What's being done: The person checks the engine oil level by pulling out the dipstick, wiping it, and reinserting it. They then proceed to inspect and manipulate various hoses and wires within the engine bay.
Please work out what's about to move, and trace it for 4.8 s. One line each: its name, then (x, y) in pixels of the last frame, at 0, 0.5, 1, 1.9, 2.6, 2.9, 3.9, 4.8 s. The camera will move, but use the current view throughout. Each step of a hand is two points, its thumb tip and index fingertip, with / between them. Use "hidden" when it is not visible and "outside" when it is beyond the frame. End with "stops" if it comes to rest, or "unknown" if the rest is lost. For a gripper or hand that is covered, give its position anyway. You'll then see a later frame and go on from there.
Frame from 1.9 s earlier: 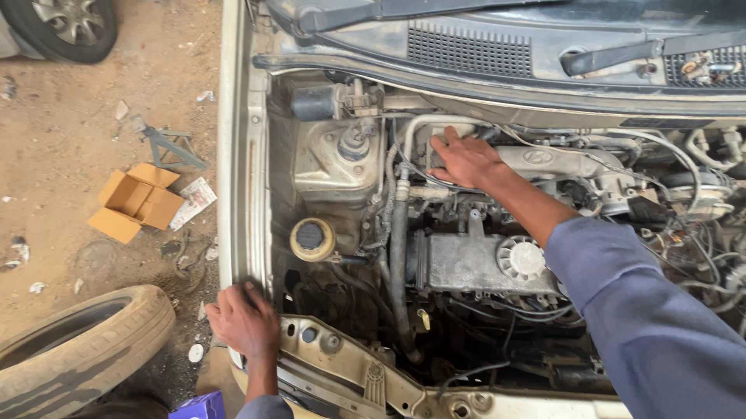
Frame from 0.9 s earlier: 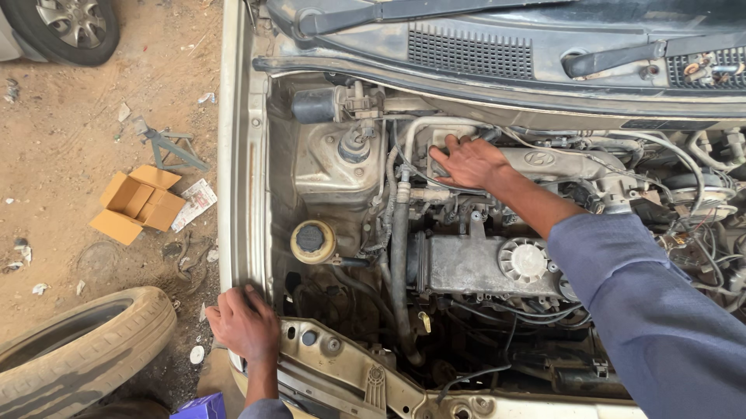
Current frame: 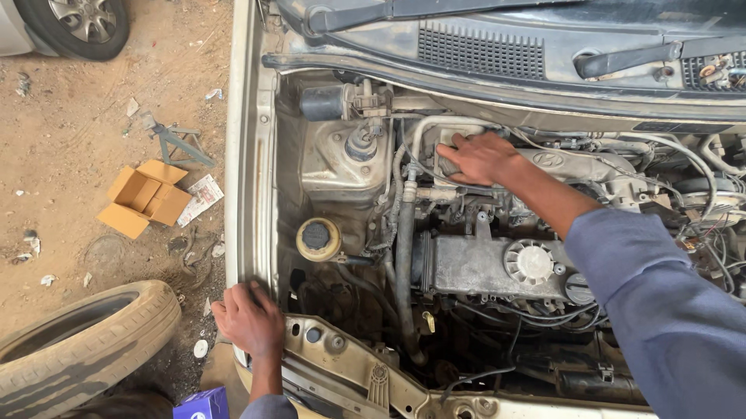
left hand: (252, 278)/(248, 291) (254, 277)/(251, 288) (256, 276)/(252, 286) (254, 276)/(251, 290) (253, 274)/(248, 286) (253, 272)/(247, 284) (251, 264)/(248, 276) (271, 259)/(263, 267)
right hand: (450, 180)/(453, 154) (447, 178)/(445, 155) (447, 179)/(448, 153) (449, 177)/(450, 152) (445, 176)/(439, 146) (454, 154)/(457, 137) (443, 309)/(437, 301) (430, 279)/(430, 294)

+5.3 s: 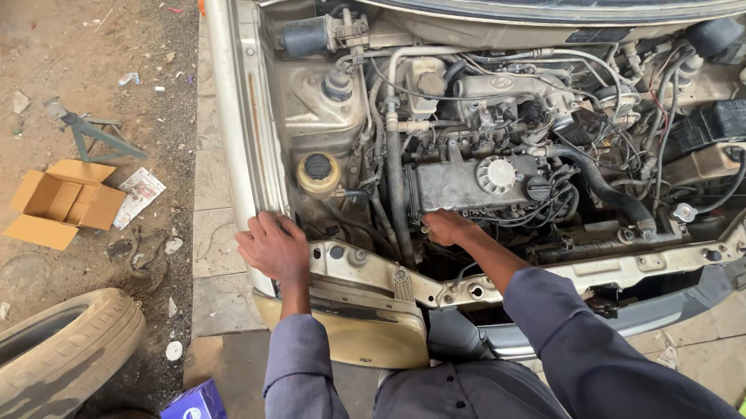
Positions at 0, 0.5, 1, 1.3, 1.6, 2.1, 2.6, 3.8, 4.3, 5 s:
oil dipstick with yellow handle: (424, 227) (423, 223) hidden hidden hidden hidden (421, 229) (468, 227) (527, 219) (731, 172)
right hand: (423, 235)/(419, 223) (414, 213)/(429, 218) (419, 220)/(423, 210) (428, 231)/(421, 220) (418, 234)/(424, 238) (409, 226)/(425, 239) (411, 228)/(426, 235) (470, 224)/(487, 243) (528, 205)/(544, 231) outside

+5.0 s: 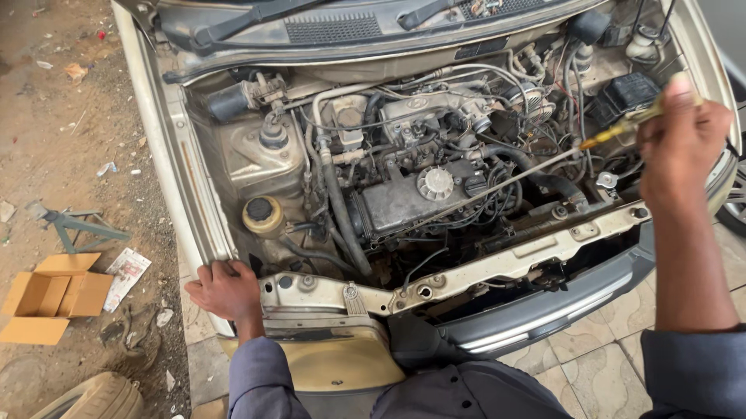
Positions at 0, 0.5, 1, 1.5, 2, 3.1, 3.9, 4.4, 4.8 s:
oil dipstick with yellow handle: (600, 139) (640, 143) (641, 147) (635, 147) (617, 154) hidden (649, 155) (645, 159) (597, 182)
right hand: (679, 88)/(667, 124) (733, 106)/(701, 147) (725, 112)/(701, 155) (720, 111)/(696, 152) (712, 117)/(684, 158) unknown

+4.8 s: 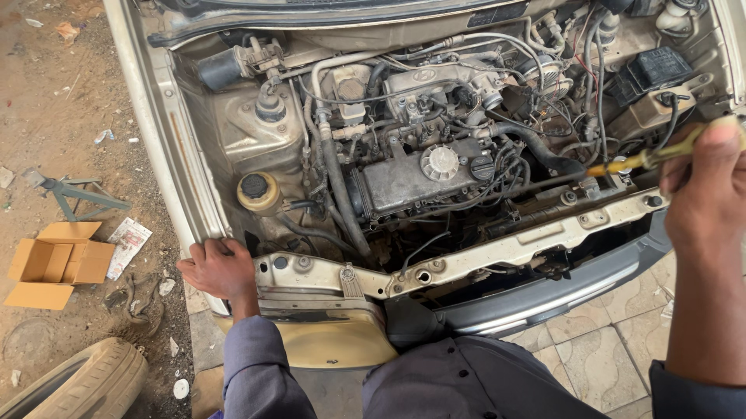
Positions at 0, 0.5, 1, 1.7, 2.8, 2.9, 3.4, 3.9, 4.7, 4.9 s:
oil dipstick with yellow handle: (612, 168) (446, 213) (407, 230) (411, 258) (403, 255) (400, 258) (390, 223) (380, 227) (371, 227) (372, 223)
right hand: (722, 139)/(673, 174) (457, 202)/(468, 223) (412, 232)/(423, 240) (425, 273)/(435, 262) (413, 264)/(420, 256) (408, 263)/(414, 255) (387, 230)/(400, 235) (381, 231)/(399, 239) (374, 222)/(377, 240) (370, 228)/(380, 250)

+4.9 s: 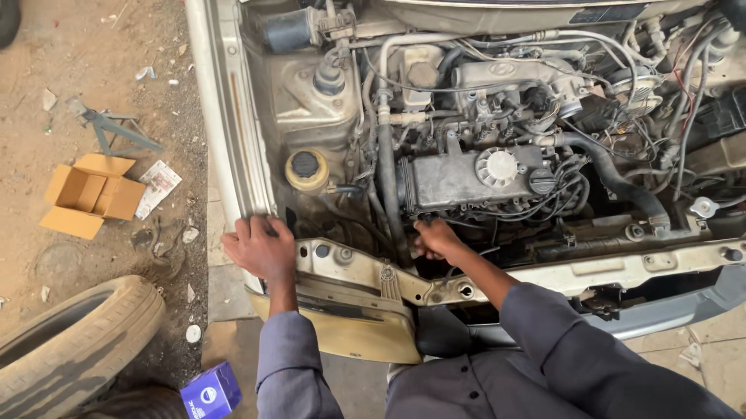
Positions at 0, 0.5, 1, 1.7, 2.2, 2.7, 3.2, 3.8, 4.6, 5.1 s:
left hand: (269, 213)/(265, 221) (267, 213)/(261, 217) (267, 211)/(262, 219) (263, 206)/(261, 211) (344, 274)/(331, 262) (403, 275)/(395, 250) (402, 267)/(395, 250) (430, 262)/(412, 234) (441, 270)/(432, 269) (440, 281)/(433, 281)
right hand: (407, 220)/(412, 244) (414, 228)/(419, 216) (412, 229)/(417, 226) (462, 248)/(462, 245) (447, 252)/(440, 239) (567, 244)/(560, 230) (604, 239)/(613, 216) (608, 238)/(614, 221) (524, 209)/(518, 187) (519, 216)/(512, 202)

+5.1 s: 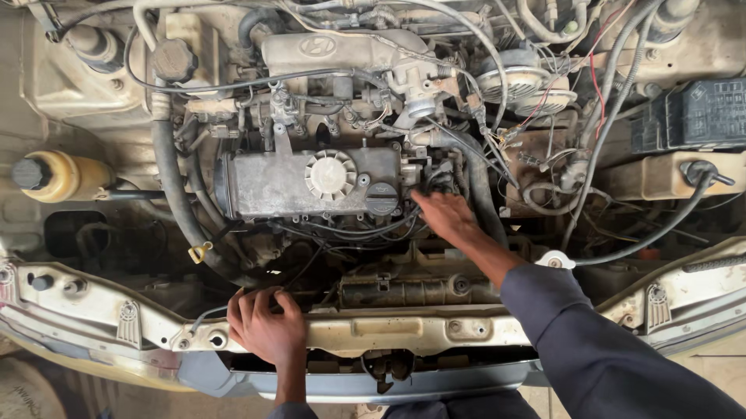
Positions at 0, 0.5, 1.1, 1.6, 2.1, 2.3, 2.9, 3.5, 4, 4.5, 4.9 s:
black spark plug wire: (410, 209) (419, 200) (425, 194) (424, 193) (426, 197) (433, 192) (438, 197) (431, 195) stops
right hand: (425, 212)/(421, 194) (433, 168)/(450, 160) (442, 164)/(461, 157) (441, 163)/(461, 158) (449, 163)/(450, 158) (457, 161)/(461, 157) (471, 181)/(473, 171) (469, 183)/(465, 171) (470, 183)/(465, 171) (459, 169)/(463, 174) (453, 160)/(462, 167)

